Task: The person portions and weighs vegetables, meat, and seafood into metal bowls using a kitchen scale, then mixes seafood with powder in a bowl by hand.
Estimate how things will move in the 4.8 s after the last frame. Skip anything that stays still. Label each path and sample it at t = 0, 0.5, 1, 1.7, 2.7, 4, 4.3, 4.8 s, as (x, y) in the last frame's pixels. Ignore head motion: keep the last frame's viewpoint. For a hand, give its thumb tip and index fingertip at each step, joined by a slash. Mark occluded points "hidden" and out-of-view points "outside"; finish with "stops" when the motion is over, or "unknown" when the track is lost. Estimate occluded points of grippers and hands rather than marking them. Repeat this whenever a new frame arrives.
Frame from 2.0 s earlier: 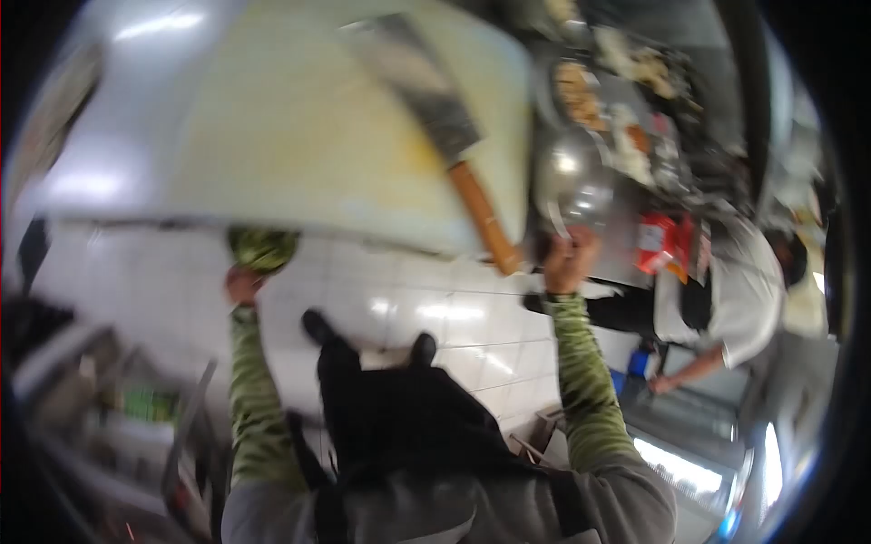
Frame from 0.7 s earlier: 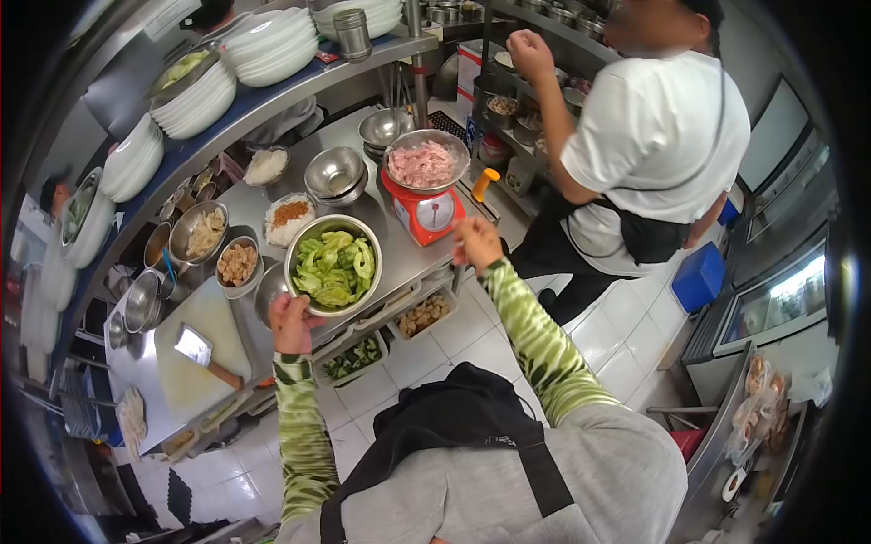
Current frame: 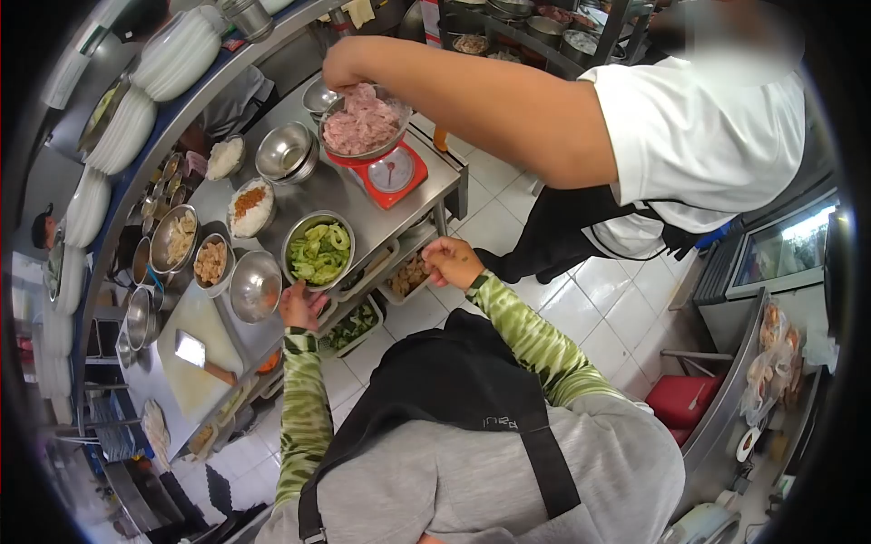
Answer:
steel bowl full of sliced green vegetables: (318, 250) (317, 252) (316, 253) (273, 217) (361, 124) stops
steel bowl of pink raw meat: (363, 124) (363, 124) (363, 124) (364, 119) (531, 195) (556, 37) stops
left hand: (302, 280)/(303, 283) (307, 287)/(307, 286) (305, 286)/(306, 286) (254, 254)/(259, 253) (311, 164)/(314, 168) (328, 129)/(323, 118) (362, 138)/(387, 92) (365, 136)/(384, 105)
right hand: (427, 254)/(424, 256) (470, 234)/(467, 238) (466, 229)/(464, 232) (393, 118)/(401, 124) (554, 210)/(560, 218) (539, 186)/(536, 192) (516, 223)/(514, 226) (526, 229)/(524, 233)

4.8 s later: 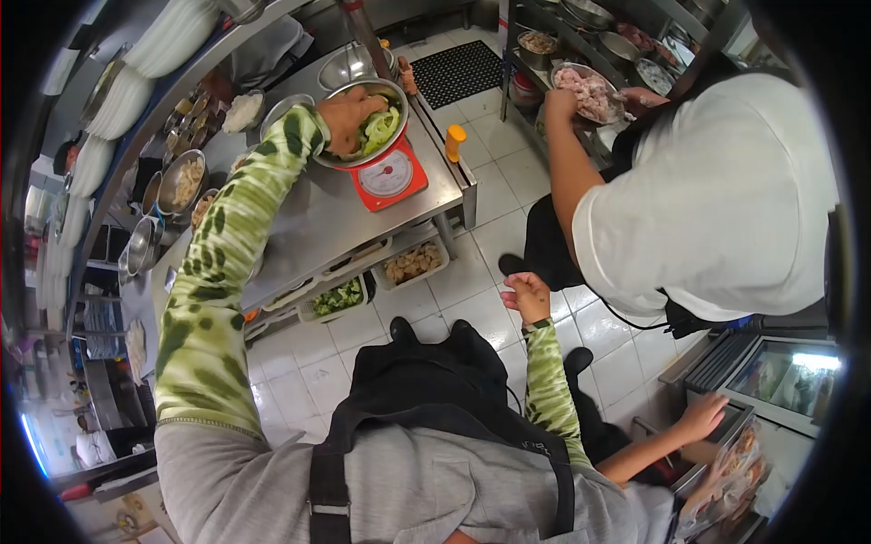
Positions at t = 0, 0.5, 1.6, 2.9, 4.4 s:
shiny steel mixing bowl: (227, 259) (227, 259) (227, 259) (227, 259) (162, 320)
left hand: (353, 139)/(382, 106) (367, 140)/(382, 110) (345, 108)/(346, 93) (277, 280)/(275, 270) (248, 340)/(248, 336)
right hand: (514, 278)/(511, 280) (506, 273)/(503, 274) (500, 272)/(498, 275) (321, 164)/(336, 144) (172, 339)/(169, 329)

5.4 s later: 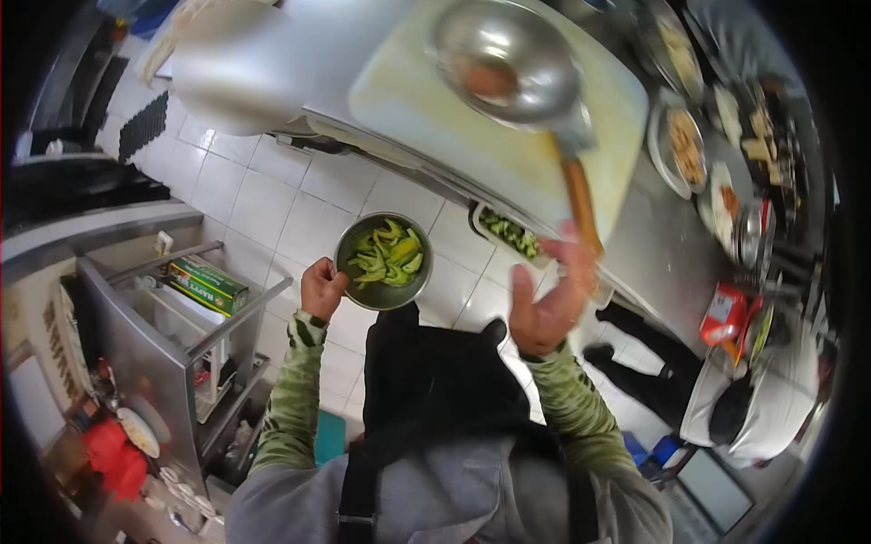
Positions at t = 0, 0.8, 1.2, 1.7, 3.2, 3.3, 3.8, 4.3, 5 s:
steel bowl full of sliced green vegetables: (759, 330) (759, 330) (759, 330) (759, 330) (759, 330) (759, 330) (759, 330) (756, 330) (744, 300)
steel bowl partly filled with green slices: (384, 260) (710, 415) (744, 416) (776, 374) (776, 373) (776, 372) (776, 366) (770, 378) (710, 365)
left hand: (338, 274)/(333, 279) (749, 409)/(757, 403) (751, 426)/(760, 432) (769, 362)/(779, 367) (765, 379)/(777, 369) (766, 376)/(777, 365) (775, 356)/(778, 356) (762, 311)/(762, 302) (743, 279)/(742, 278)
right hand: (516, 267)/(569, 231) (707, 431)/(713, 414) (742, 428)/(750, 416) (775, 387)/(775, 379) (773, 386)/(774, 377) (773, 386)/(774, 376) (773, 381)/(773, 370) (762, 396)/(766, 386) (714, 384)/(716, 367)

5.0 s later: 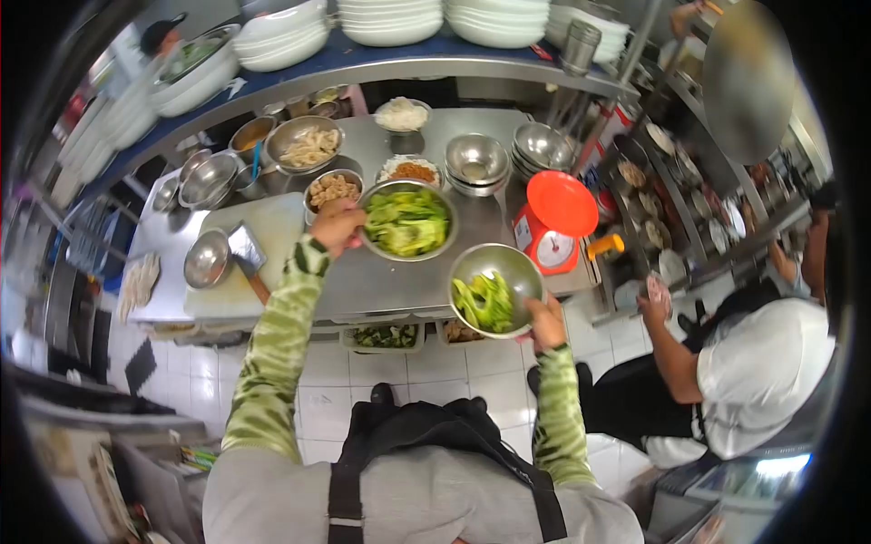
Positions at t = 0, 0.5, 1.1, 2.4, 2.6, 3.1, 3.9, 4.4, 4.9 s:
steel bowl full of sliced green vegetables: (406, 220) (453, 103) (471, 126) stops
shiny steel mixing bowl: (208, 258) (208, 258) (208, 258) (208, 258) (208, 258) (208, 258) (399, 364) (573, 363) (689, 318)
steel bowl partly filled with green slices: (497, 291) (444, 251) (440, 252) (274, 361) (277, 338) hidden hidden hidden hidden
left hand: (364, 219)/(364, 219) (425, 111)/(425, 113) (434, 116)/(432, 111) (264, 371)/(264, 371) (270, 339)/(272, 337) (242, 347)/(248, 349) (359, 352)/(354, 357) (553, 342)/(547, 341) (696, 216)/(696, 210)
right hand: (527, 299)/(523, 284) (474, 262)/(478, 253) (473, 263)/(478, 257) (355, 451)/(367, 446) (378, 490)/(393, 489) (417, 483)/(423, 482) (402, 416)/(421, 386) (584, 385)/(562, 385) (673, 346)/(680, 349)

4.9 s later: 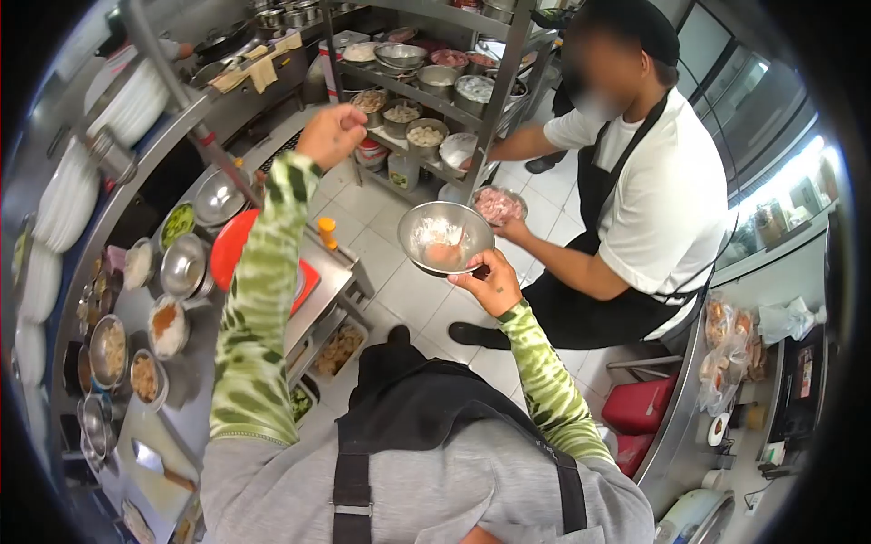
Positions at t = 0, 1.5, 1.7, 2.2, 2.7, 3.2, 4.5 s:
shiny steel mixing bowl: (445, 238) (423, 64) (422, 57) (413, 49) (363, 66) (245, 210) (242, 235)
handful of red raw meat: hidden hidden hidden (423, 56) (386, 83) (258, 216) (254, 235)
left hand: (362, 130)/(361, 122) (406, 24)/(403, 22) (412, 16)/(413, 21) (421, 44)/(431, 41) (376, 68)/(376, 60) (206, 159)/(206, 151) (200, 253)/(200, 244)
right hand: (453, 280)/(472, 268) (434, 63)/(444, 63) (428, 67)/(439, 64) (419, 74)/(429, 67) (393, 89)/(394, 73) (284, 203)/(278, 182) (313, 222)/(304, 194)

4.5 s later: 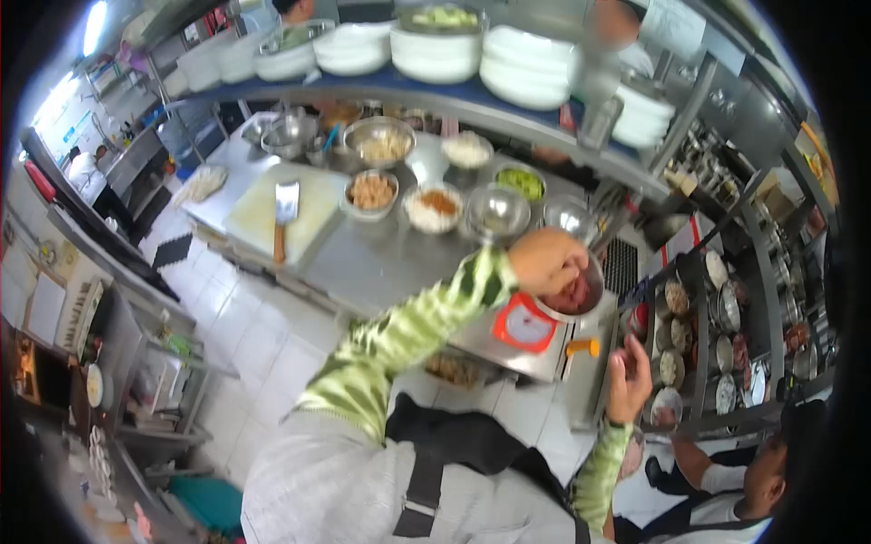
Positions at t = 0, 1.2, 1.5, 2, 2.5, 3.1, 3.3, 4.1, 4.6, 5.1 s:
white square dish: hidden (225, 177) (247, 207) (253, 206) (253, 206) (253, 206) (253, 206) (253, 206) (245, 202) (261, 203)
perforated steel colander: (378, 141) (378, 141) (378, 141) (370, 141) (288, 161) (241, 165) (240, 160) (340, 138) stops
pile of pale food strips: (382, 146) (382, 146) (382, 146) (376, 144) (303, 161) (251, 199) (252, 202) (252, 202) (244, 200) (258, 202)
left hand: (574, 274)/(578, 268) (205, 226)/(207, 223) (213, 211)/(210, 206) (225, 197)/(223, 191) (236, 170)/(246, 170) (236, 171)/(246, 170) (235, 167)/(246, 167) (229, 204)/(233, 206) (230, 224)/(234, 223) (166, 296)/(170, 288)
right hand: (615, 357)/(632, 337) (208, 156)/(225, 150) (231, 220)/(243, 211) (362, 150)/(364, 153) (292, 174)/(291, 180) (244, 178)/(248, 180) (243, 177)/(245, 180) (276, 204)/(283, 197) (238, 210)/(247, 205) (257, 212)/(262, 215)

